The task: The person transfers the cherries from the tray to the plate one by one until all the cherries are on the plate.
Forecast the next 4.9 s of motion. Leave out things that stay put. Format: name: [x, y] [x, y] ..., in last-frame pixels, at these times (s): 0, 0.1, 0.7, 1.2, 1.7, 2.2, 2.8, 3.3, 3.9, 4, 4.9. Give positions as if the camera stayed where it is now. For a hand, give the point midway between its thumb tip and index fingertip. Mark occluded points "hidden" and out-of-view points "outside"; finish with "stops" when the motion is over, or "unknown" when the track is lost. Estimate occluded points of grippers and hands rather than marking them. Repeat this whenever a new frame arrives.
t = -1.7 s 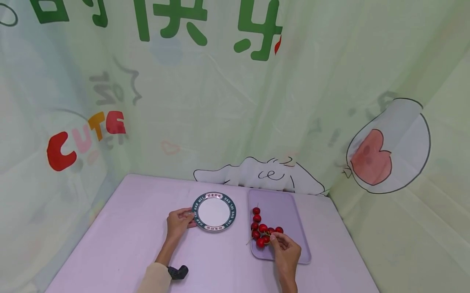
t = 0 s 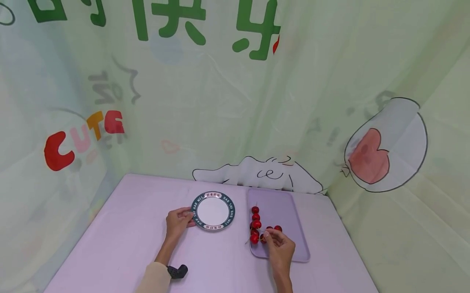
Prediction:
pair of red cherries with stems: [256, 231] [256, 231] [254, 230] [250, 228] [246, 227] [241, 225] [235, 224] [233, 223] [229, 223] [228, 223] [224, 222]
right hand: [277, 230] [277, 230] [275, 229] [271, 226] [266, 225] [261, 223] [254, 222] [252, 221] [247, 220] [246, 220] [243, 219]

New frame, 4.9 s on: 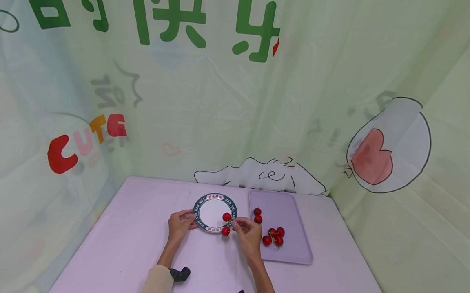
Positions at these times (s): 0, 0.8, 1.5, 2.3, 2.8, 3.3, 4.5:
pair of red cherries with stems: [226, 224] [222, 222] [219, 222] stops
right hand: [244, 221] [240, 218] [239, 218] [237, 220] stops

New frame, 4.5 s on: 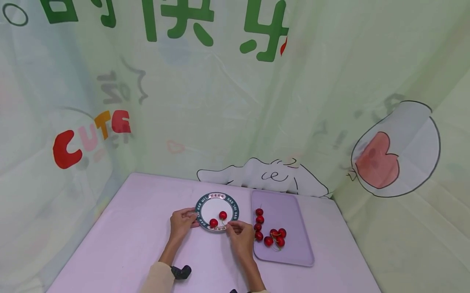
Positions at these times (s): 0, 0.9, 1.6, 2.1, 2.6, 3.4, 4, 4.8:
right hand: [239, 223] [249, 219] [256, 218] [261, 218] [268, 219] [276, 222] [279, 226] [281, 228]

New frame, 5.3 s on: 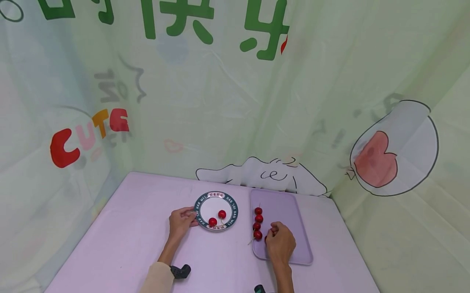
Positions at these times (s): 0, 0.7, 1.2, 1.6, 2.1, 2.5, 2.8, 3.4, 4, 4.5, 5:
right hand: [282, 228] [285, 227] [293, 226] [306, 230] [310, 237] [308, 238] [306, 238] [305, 238] [303, 236] [304, 233] [305, 232]

